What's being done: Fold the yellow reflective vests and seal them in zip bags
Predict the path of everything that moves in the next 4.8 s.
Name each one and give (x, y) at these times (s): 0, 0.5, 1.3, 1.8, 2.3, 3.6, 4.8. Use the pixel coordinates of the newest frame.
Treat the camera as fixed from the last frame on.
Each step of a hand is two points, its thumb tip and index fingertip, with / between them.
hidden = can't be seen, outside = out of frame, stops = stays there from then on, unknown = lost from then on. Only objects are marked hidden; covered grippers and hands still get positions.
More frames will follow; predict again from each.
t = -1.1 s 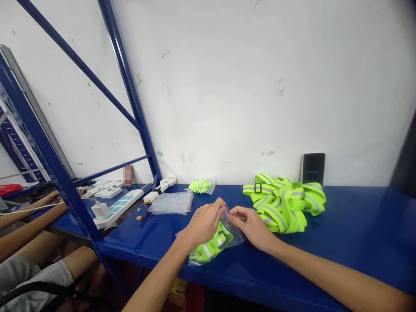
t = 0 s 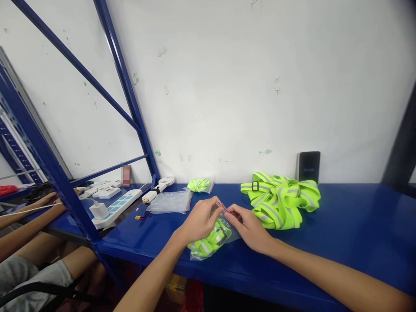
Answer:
zip bag packed with a yellow reflective vest: (210, 239) (215, 234) (234, 280) (216, 179) stops
yellow reflective strap vest: (280, 206) (280, 206) (280, 206) (280, 206) (280, 206) (252, 197) (243, 213)
left hand: (224, 207)/(224, 212) (222, 206)/(221, 211) (234, 251)/(224, 249) (182, 193)/(184, 190) (198, 201)/(201, 195) unknown
right hand: (226, 213)/(227, 220) (228, 209)/(228, 215) (244, 246)/(243, 259) (220, 167)/(224, 166) (300, 220)/(275, 191) (237, 128)/(238, 120) (238, 187)/(236, 163)

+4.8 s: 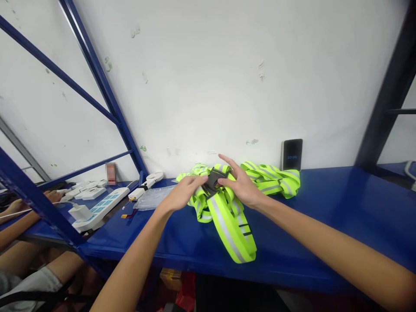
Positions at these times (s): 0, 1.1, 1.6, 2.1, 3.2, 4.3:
yellow reflective strap vest: (222, 206) (209, 177) (206, 164) (221, 228) (228, 227) (227, 216)
left hand: (204, 178)/(202, 184) (202, 143)/(199, 129) (165, 105)/(177, 107) (214, 176)/(223, 177) (223, 187)/(219, 183) (223, 182)/(222, 171)
right hand: (220, 179)/(219, 155) (216, 137)/(215, 135) (198, 118)/(195, 81) (226, 179)/(221, 172) (238, 175)/(230, 175) (234, 180)/(238, 166)

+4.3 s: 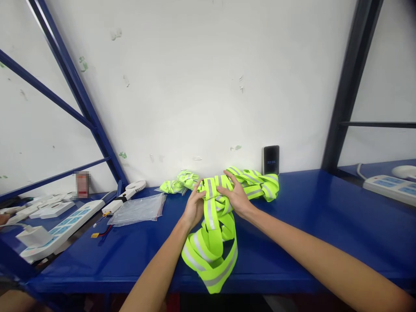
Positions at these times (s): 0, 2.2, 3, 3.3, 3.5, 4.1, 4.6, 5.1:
yellow reflective strap vest: (213, 225) (209, 207) (207, 212) (207, 208) (202, 212) (206, 223) (204, 228) (206, 223)
right hand: (218, 187)/(222, 173) (218, 194)/(217, 180) (215, 210)/(211, 215) (221, 212)/(212, 215) (224, 221)/(208, 218) (207, 218)/(202, 216) (208, 234)/(195, 220) (199, 230)/(198, 211)

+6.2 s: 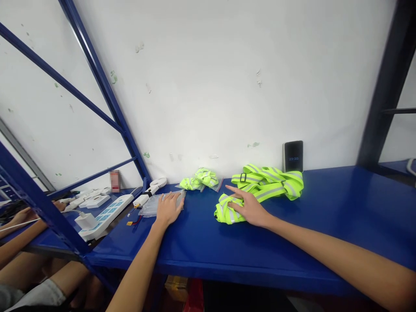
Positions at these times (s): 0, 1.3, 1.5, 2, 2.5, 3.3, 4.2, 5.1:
yellow reflective strap vest: (229, 209) (234, 210) (235, 211) (238, 205) (240, 205) (230, 206) (221, 209) (224, 217)
clear zip bag: (159, 205) (202, 213) (203, 212) (206, 204) (218, 201) (224, 204) (222, 209) (224, 216)
left hand: (183, 199)/(181, 193) (236, 229)/(231, 195) (234, 225)/(232, 197) (240, 218)/(237, 190) (250, 215)/(247, 195) (246, 223)/(238, 193) (232, 190)/(233, 194) (229, 188)/(228, 196)
right hand: (229, 202)/(224, 191) (239, 203)/(230, 199) (239, 207)/(231, 201) (240, 203)/(234, 194) (246, 191)/(243, 181) (235, 200)/(233, 204) (238, 190)/(237, 193) (234, 197)/(235, 204)

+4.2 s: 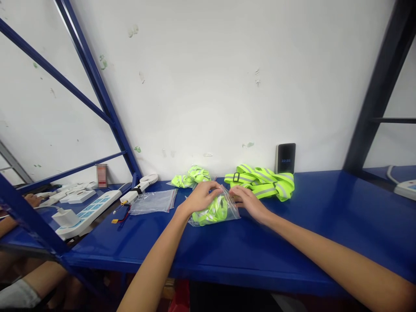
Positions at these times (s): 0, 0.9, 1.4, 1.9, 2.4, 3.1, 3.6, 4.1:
yellow reflective strap vest: (212, 210) (215, 218) (215, 218) (216, 219) (216, 219) (215, 218) (210, 222) (211, 221)
clear zip bag: (213, 210) (215, 217) (215, 218) (216, 219) (216, 219) (215, 218) (210, 222) (211, 222)
right hand: (230, 190)/(229, 194) (226, 198)/(226, 205) (226, 198)/(226, 204) stops

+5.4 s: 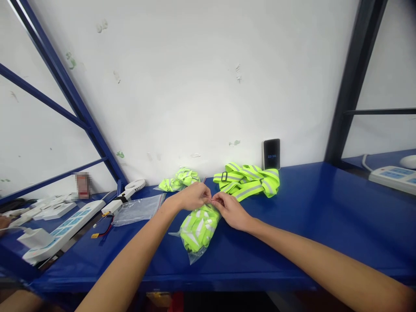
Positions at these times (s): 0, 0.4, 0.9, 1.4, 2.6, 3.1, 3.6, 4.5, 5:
yellow reflective strap vest: (198, 229) (198, 229) (196, 230) (187, 244) (158, 178) (162, 176) stops
clear zip bag: (198, 230) (198, 230) (196, 230) (187, 245) (159, 177) (162, 175) stops
yellow reflective strap vest: (248, 181) (248, 181) (248, 181) (248, 181) (248, 181) (248, 181) (218, 171) (221, 204) (227, 185)
left hand: (208, 200)/(210, 204) (207, 202)/(207, 205) (207, 202)/(208, 204) (203, 206)/(194, 209) (169, 187)/(167, 180) (201, 197)/(206, 194) (223, 178)/(214, 163) (215, 208)/(214, 201) (212, 190)/(210, 168)
right hand: (212, 201)/(212, 204) (211, 202)/(211, 204) (215, 202)/(216, 207) (208, 213)/(211, 217) (225, 165)/(227, 168) (263, 191)/(255, 175) (216, 157)/(207, 146) (236, 212)/(221, 203) (243, 178)/(222, 164)

